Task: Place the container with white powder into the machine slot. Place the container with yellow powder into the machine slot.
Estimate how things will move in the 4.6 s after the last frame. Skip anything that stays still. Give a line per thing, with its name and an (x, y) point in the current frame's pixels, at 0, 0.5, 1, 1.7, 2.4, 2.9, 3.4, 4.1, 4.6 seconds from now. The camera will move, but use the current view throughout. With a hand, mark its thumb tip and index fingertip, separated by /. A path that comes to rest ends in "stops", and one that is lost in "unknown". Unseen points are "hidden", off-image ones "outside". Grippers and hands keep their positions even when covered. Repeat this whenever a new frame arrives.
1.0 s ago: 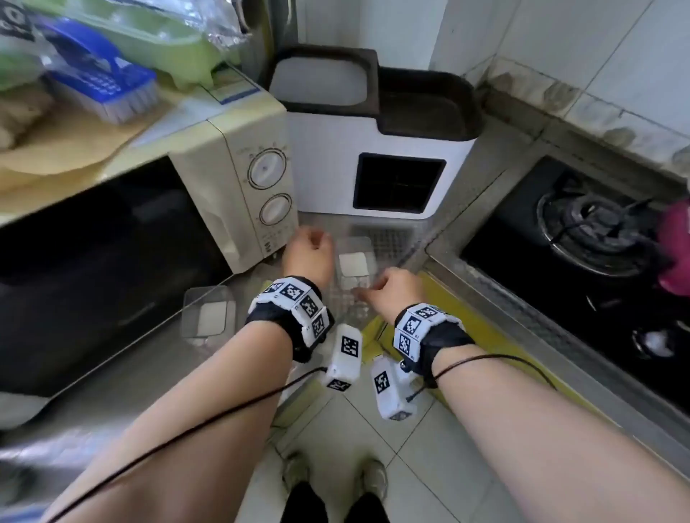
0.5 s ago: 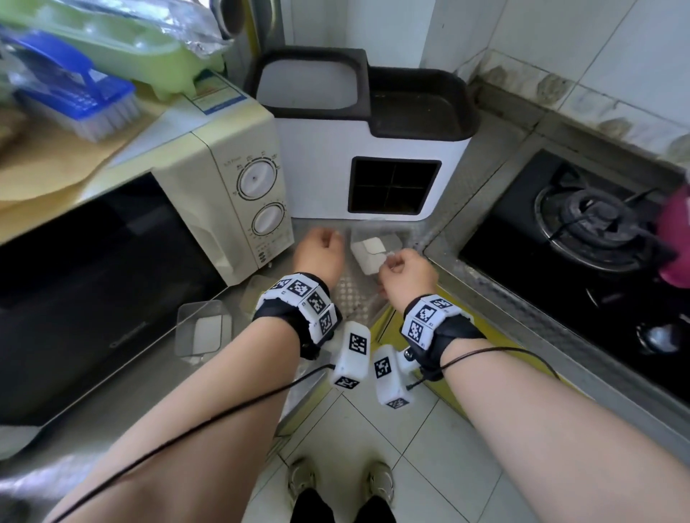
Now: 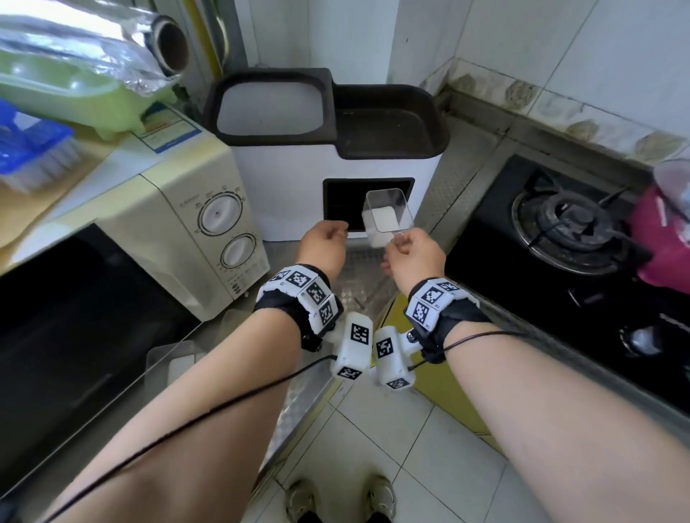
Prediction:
clear container with white powder: (386, 217) (392, 207) (383, 197) stops
clear container with yellow powder: hidden hidden hidden hidden (249, 344) (301, 277) (350, 215) (350, 213) (343, 193)
left hand: (340, 229)/(350, 224) (362, 230)/(376, 211) (358, 229)/(366, 212) (301, 256)/(313, 239) (212, 320)/(230, 296) (270, 275)/(284, 255) (315, 247)/(322, 226) (322, 230)/(335, 207) (312, 232)/(324, 211)
right hand: (389, 244)/(389, 246) (389, 241)/(391, 241) (390, 210)/(392, 208) (342, 264)/(342, 253) (271, 350)/(277, 346) (326, 283)/(324, 283) (361, 242)/(363, 242) (351, 228)/(354, 233) (341, 208)/(351, 189)

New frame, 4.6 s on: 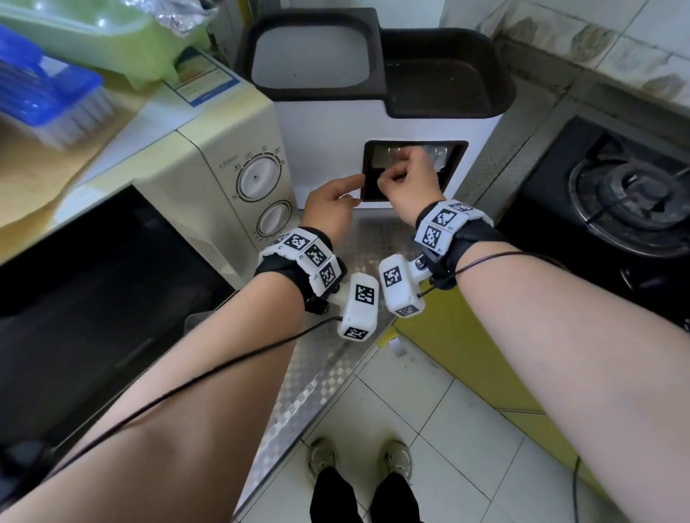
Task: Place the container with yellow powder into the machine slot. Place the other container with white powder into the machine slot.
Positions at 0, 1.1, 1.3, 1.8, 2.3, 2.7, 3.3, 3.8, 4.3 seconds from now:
clear container with white powder: (211, 335) (211, 335) (211, 335) (222, 335) (245, 319) (324, 261) (391, 206) (384, 189) (380, 184)
left hand: (352, 200)/(364, 178) (160, 378)/(164, 345) (147, 415)/(143, 379) (184, 402)/(174, 368) (227, 387)/(241, 352) (297, 321)/(310, 285) (361, 252)/(373, 220) (351, 236)/(364, 207) (342, 226)/(352, 197)
right hand: (383, 174)/(394, 154) (262, 358)/(260, 314) (241, 382)/(237, 340) (205, 386)/(235, 383) (249, 354)/(266, 355) (335, 292)/(342, 298) (389, 227)/(391, 233) (380, 203)/(386, 203) (384, 212)/(393, 189)

